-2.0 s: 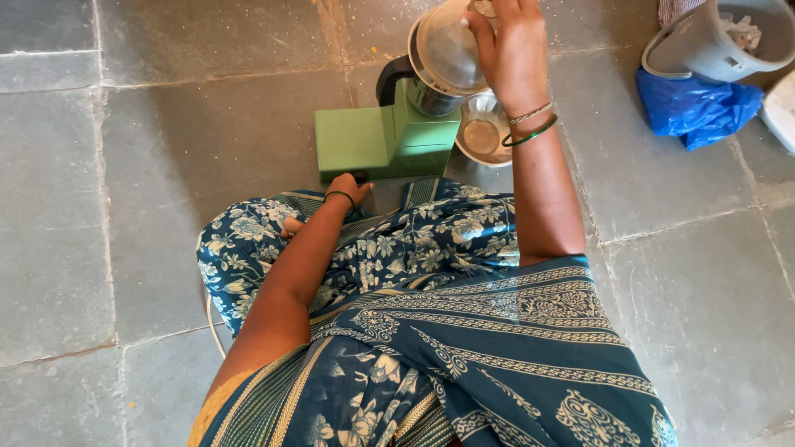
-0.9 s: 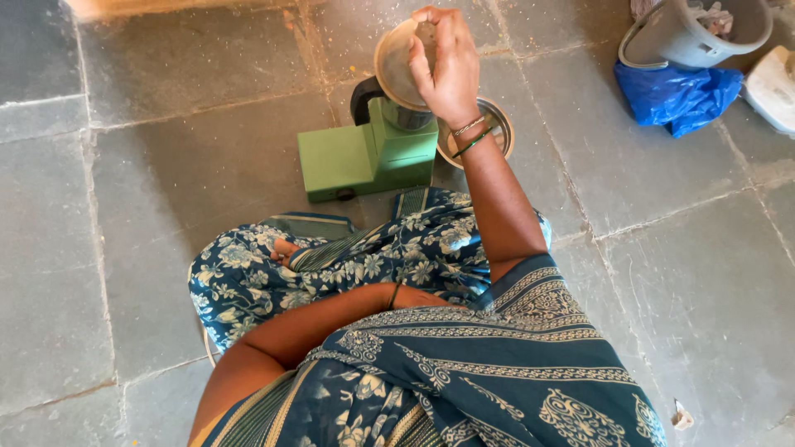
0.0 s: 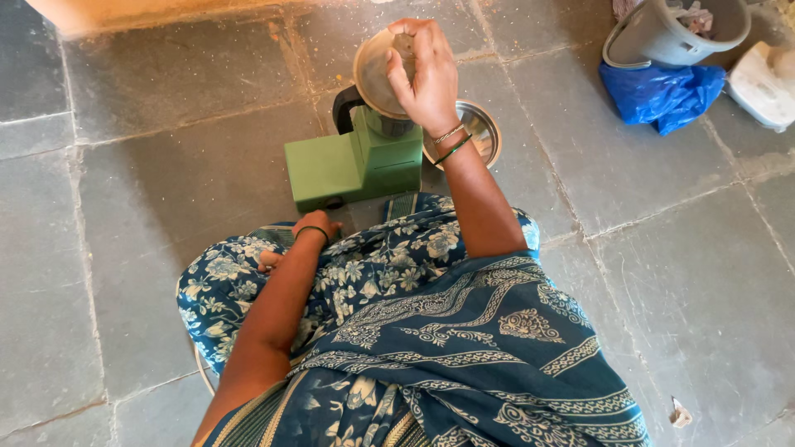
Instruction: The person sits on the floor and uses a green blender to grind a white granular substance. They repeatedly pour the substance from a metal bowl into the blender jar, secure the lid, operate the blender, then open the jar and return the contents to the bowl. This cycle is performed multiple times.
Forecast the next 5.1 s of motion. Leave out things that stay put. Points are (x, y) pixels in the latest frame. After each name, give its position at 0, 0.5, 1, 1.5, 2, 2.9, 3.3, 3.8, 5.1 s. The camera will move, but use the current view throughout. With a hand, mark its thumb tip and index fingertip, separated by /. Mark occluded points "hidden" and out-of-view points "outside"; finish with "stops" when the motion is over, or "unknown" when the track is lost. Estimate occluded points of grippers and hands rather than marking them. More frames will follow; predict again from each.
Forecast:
left hand: (352, 218)/(334, 221) (349, 199)/(332, 217) (347, 195)/(335, 215) stops

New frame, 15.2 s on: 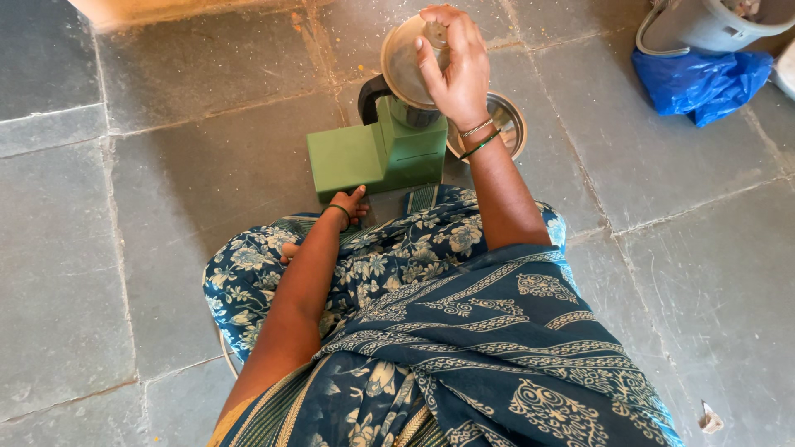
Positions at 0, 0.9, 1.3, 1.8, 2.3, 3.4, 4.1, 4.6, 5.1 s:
translucent domed blender lid: (419, 60) (418, 60) (419, 60) (420, 60) (424, 63) (323, 157) (352, 159) (354, 151) (354, 151)
steel blender jar with black handle: (415, 98) (415, 98) (415, 98) (415, 98) (415, 98) (415, 98) (415, 98) (433, 61) (448, 61)
left hand: (364, 183)/(359, 198) (365, 184)/(361, 199) (365, 185)/(361, 200) (369, 194)/(352, 204) (372, 193)/(355, 205) (377, 185)/(361, 170) (384, 202)/(367, 206) (378, 201)/(353, 203) (378, 202)/(355, 203)

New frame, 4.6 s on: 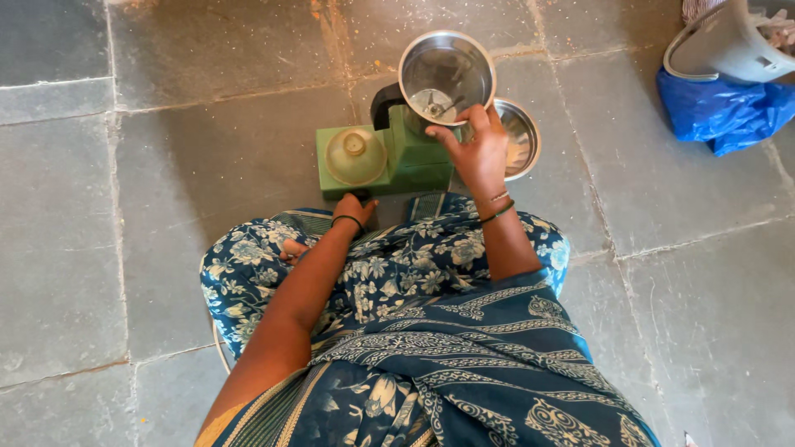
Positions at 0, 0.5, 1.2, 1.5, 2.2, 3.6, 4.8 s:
steel blender jar with black handle: (443, 84) (461, 80) (502, 76) (512, 79) (516, 88) (453, 78) (424, 89)
right hand: (427, 129)/(461, 117) (451, 133)/(483, 118) (531, 113)/(511, 106) (537, 116)/(507, 111) (543, 123)/(517, 115) (430, 118)/(464, 113) (346, 189)/(341, 171)

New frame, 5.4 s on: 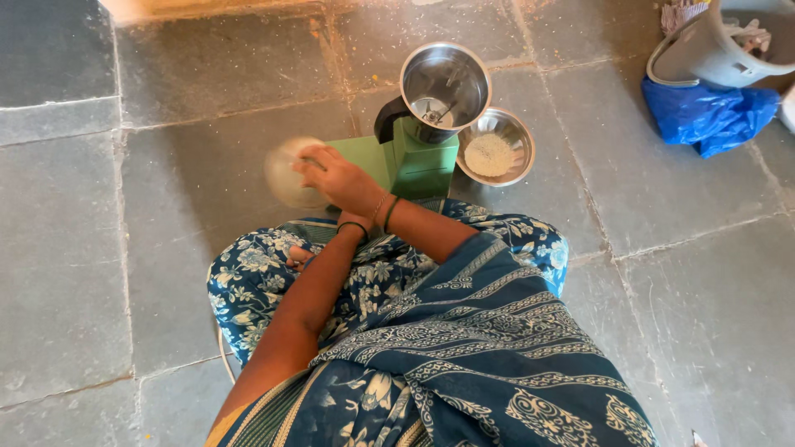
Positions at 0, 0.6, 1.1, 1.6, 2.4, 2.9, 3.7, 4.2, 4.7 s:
translucent domed blender lid: (302, 171) (443, 73) (439, 75) (440, 68) (361, 266) (356, 270) (401, 219) stops
round steel bowl: (494, 148) (494, 148) (494, 148) (494, 148) (494, 148) (484, 138) (568, 23) (496, 12) (584, 37)
left hand: (383, 202)/(374, 187) (383, 208)/(363, 209) (383, 208)/(362, 208) (391, 223)/(371, 225) (357, 205)/(404, 213) (378, 257)/(391, 253) (390, 233)/(387, 236) (390, 231)/(388, 238) (389, 225)/(388, 230)
right hand: (309, 183)/(302, 165) (443, 54)/(449, 22) (440, 45)/(445, 35) (437, 59)/(464, 38) (455, 148)/(480, 116) (499, 150)/(498, 153) (564, 86)/(594, 70) (525, 70)/(577, 31) (563, 98)/(618, 89)

